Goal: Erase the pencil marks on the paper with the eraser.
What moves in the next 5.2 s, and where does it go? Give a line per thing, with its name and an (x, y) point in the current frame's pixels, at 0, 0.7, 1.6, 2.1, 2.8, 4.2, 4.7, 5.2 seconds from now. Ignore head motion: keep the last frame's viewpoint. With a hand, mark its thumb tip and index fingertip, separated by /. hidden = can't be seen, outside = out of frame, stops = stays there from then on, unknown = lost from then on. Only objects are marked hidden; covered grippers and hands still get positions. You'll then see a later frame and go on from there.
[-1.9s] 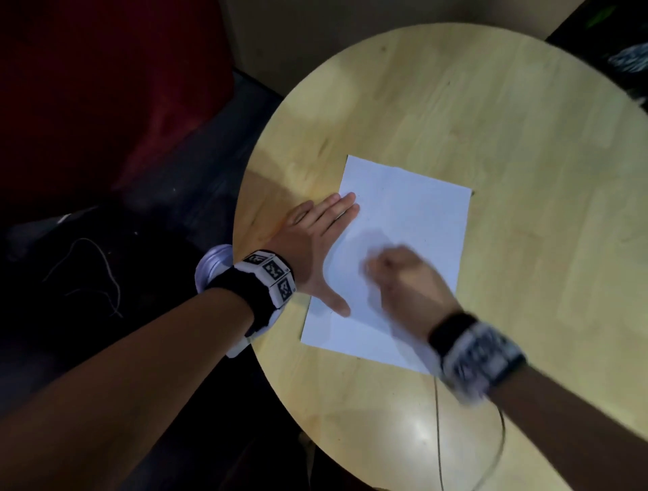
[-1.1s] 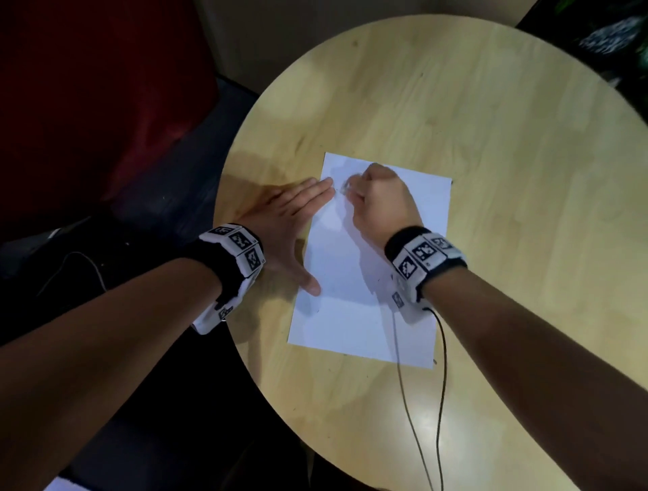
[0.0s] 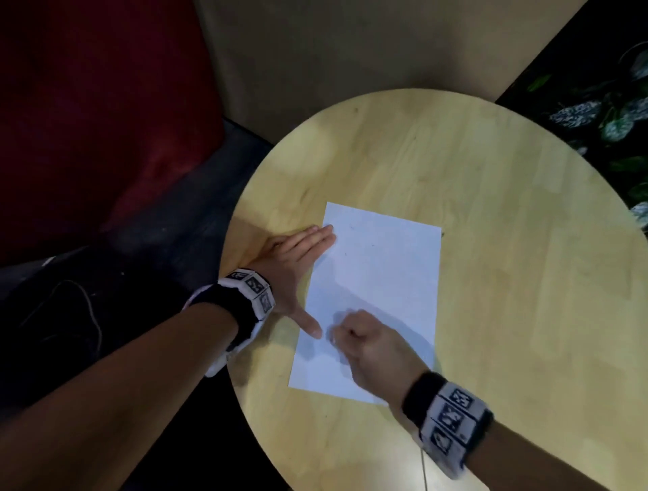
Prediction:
small white eraser: (332, 335) (343, 237) (341, 259) (340, 276) (366, 311) (361, 347) (355, 270) (351, 246)
left hand: (323, 332)/(332, 231) (321, 332)/(332, 233) (321, 333)/(332, 234) (321, 333)/(333, 234) (357, 348)/(359, 243) (364, 357)/(359, 247) (347, 324)/(335, 225) (343, 327)/(334, 228)
right hand: (353, 349)/(340, 345) (360, 250)/(354, 251) (356, 274)/(349, 271) (357, 292)/(348, 288) (369, 319)/(367, 324) (377, 377)/(363, 358) (360, 279)/(358, 283) (368, 264)/(362, 264)

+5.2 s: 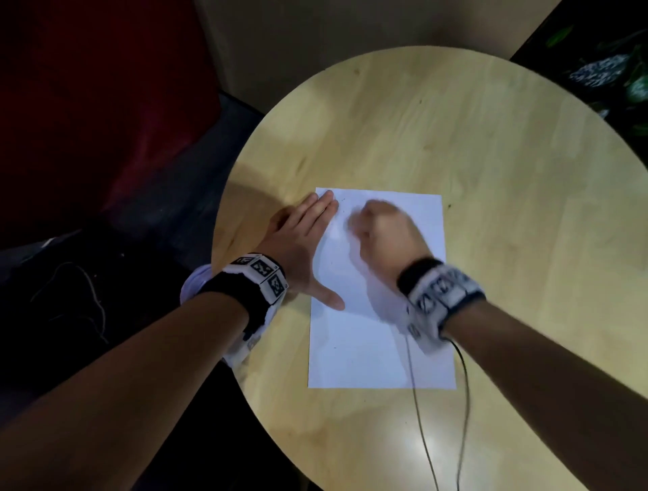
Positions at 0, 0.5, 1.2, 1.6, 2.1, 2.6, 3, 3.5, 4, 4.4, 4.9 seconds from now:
small white eraser: (351, 220) (342, 212) (342, 303) (349, 288) (361, 327) (360, 280) (388, 255) (378, 226) (398, 237) (394, 280) (398, 251)
left hand: (343, 304)/(333, 200) (344, 306)/(333, 199) (345, 307)/(330, 199) (344, 307)/(330, 198) (345, 309)/(330, 199) (346, 309)/(332, 200) (377, 294)/(371, 198) (375, 302)/(372, 200) (374, 305)/(382, 205) (380, 300)/(385, 202) (405, 296)/(386, 198)
right hand: (370, 238)/(362, 239) (361, 222)/(353, 224) (368, 316)/(349, 315) (363, 301)/(358, 306) (369, 341)/(366, 346) (376, 301)/(366, 291) (394, 266)/(387, 262) (391, 243)/(386, 241) (408, 246)/(402, 249) (402, 290)/(399, 295) (411, 269)/(403, 266)

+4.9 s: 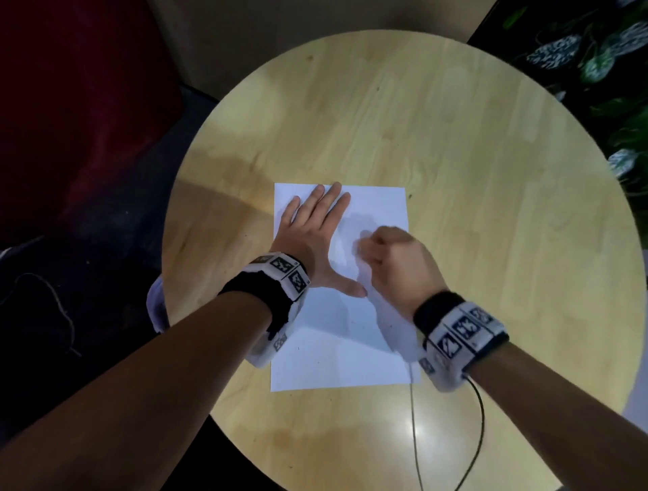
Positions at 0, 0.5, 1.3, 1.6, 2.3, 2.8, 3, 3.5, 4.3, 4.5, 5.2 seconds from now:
small white eraser: (358, 246) (353, 206) (368, 263) (379, 242) (381, 276) (382, 286) (379, 264) (376, 324) (342, 260) (339, 299) (344, 249)
left hand: (367, 291)/(345, 192) (366, 291)/(345, 191) (364, 293)/(346, 194) (364, 295)/(363, 203) (364, 300)/(367, 208) (365, 300)/(368, 207) (364, 300)/(367, 208) (339, 324)/(337, 222) (327, 330)/(336, 222) stops
right hand: (373, 264)/(364, 261) (371, 216)/(366, 221) (390, 281)/(377, 276) (394, 258)/(386, 254) (395, 292)/(387, 292) (394, 302)/(385, 298) (394, 275)/(389, 277) (384, 325)/(379, 333) (354, 276)/(346, 269) (354, 319)/(341, 310) (357, 264)/(348, 260)

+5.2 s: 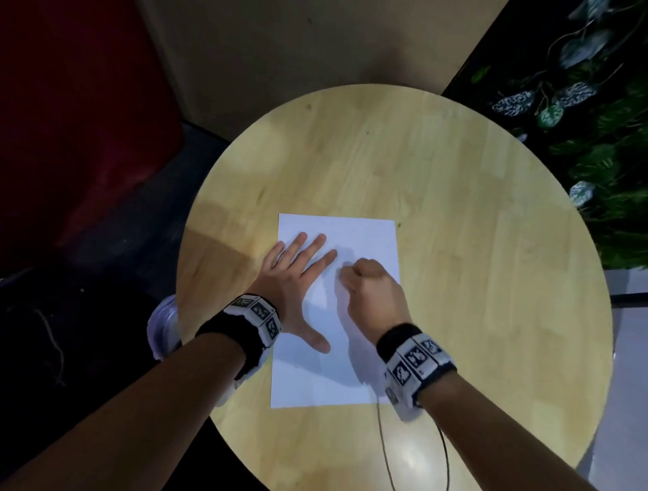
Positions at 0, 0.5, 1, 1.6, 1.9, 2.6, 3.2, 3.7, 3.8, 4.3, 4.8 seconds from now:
small white eraser: (341, 273) (342, 278) (345, 294) (376, 233) (376, 281) (373, 266) (370, 245) (376, 287) (374, 294) (370, 292) (347, 259)
left hand: (330, 347)/(334, 247) (329, 348)/(332, 249) (329, 348)/(332, 247) (369, 302)/(357, 223) (368, 304)/(363, 227) (381, 300)/(365, 224) (382, 302)/(364, 224) (380, 310)/(363, 225) (381, 312)/(363, 225) (372, 311)/(360, 224) (332, 316)/(323, 226)
right hand: (354, 287)/(345, 283) (353, 290)/(349, 287) (356, 314)/(350, 306) (385, 242)/(381, 245) (392, 303)/(384, 292) (386, 286)/(378, 278) (386, 265)/(375, 257) (390, 309)/(381, 299) (391, 316)/(381, 308) (391, 312)/(378, 304) (365, 277)/(353, 269)

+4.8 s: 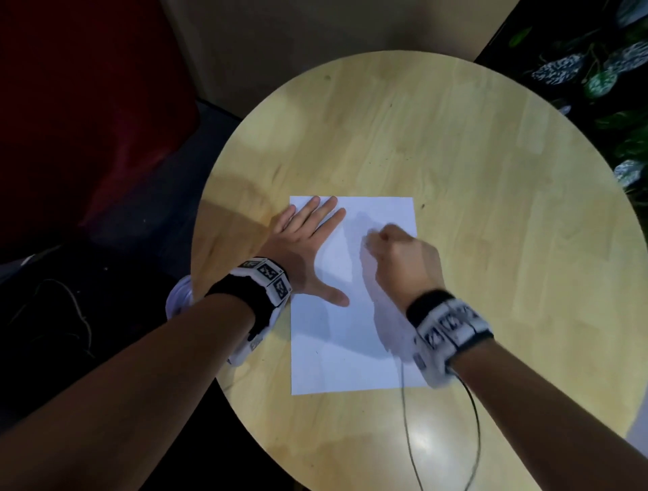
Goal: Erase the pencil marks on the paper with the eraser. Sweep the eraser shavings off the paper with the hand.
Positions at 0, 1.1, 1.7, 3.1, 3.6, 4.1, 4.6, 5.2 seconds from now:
white sheet of paper: (355, 290) (355, 290) (355, 290) (355, 290) (355, 290) (355, 290) (355, 290) (351, 273)
small white eraser: (367, 241) (347, 271) (343, 221) (335, 251) (339, 276) (336, 281) (441, 223) (456, 227)
left hand: (349, 300)/(342, 206) (349, 303)/(340, 205) (348, 303)/(341, 205) (336, 321)/(324, 212) (336, 321)/(324, 212) (336, 323)/(325, 214) (318, 323)/(329, 215) (342, 340)/(296, 254)
right hand: (385, 260)/(373, 252) (365, 291)/(353, 284) (365, 236)/(351, 225) (357, 277)/(344, 261) (357, 308)/(345, 289) (354, 307)/(340, 290) (444, 224)/(440, 224) (375, 353)/(408, 304)

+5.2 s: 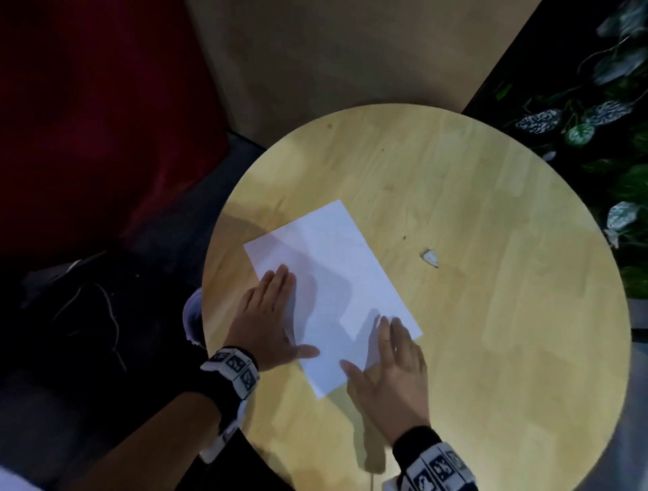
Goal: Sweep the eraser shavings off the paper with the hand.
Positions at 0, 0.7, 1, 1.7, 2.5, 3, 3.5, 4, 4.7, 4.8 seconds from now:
white sheet of paper: (329, 292) (290, 299) (292, 299) (292, 299) (284, 297) (280, 301) (280, 301) (280, 301) (250, 326) (243, 333)
left hand: (320, 349)/(288, 273) (324, 334)/(323, 298) (295, 310)/(294, 275) (324, 280)/(324, 249) (310, 294)/(310, 264) (278, 312)/(281, 279) (268, 302)/(267, 269) (273, 310)/(268, 277) (264, 277)/(258, 248) (262, 275)/(253, 245)
right hand: (346, 363)/(381, 323) (338, 356)/(384, 284) (346, 365)/(389, 290) (347, 364)/(390, 287) (326, 331)/(355, 266) (346, 317)/(355, 266) (345, 322)/(356, 267) (343, 343)/(363, 283) (311, 352)/(327, 292) (307, 357)/(320, 295)

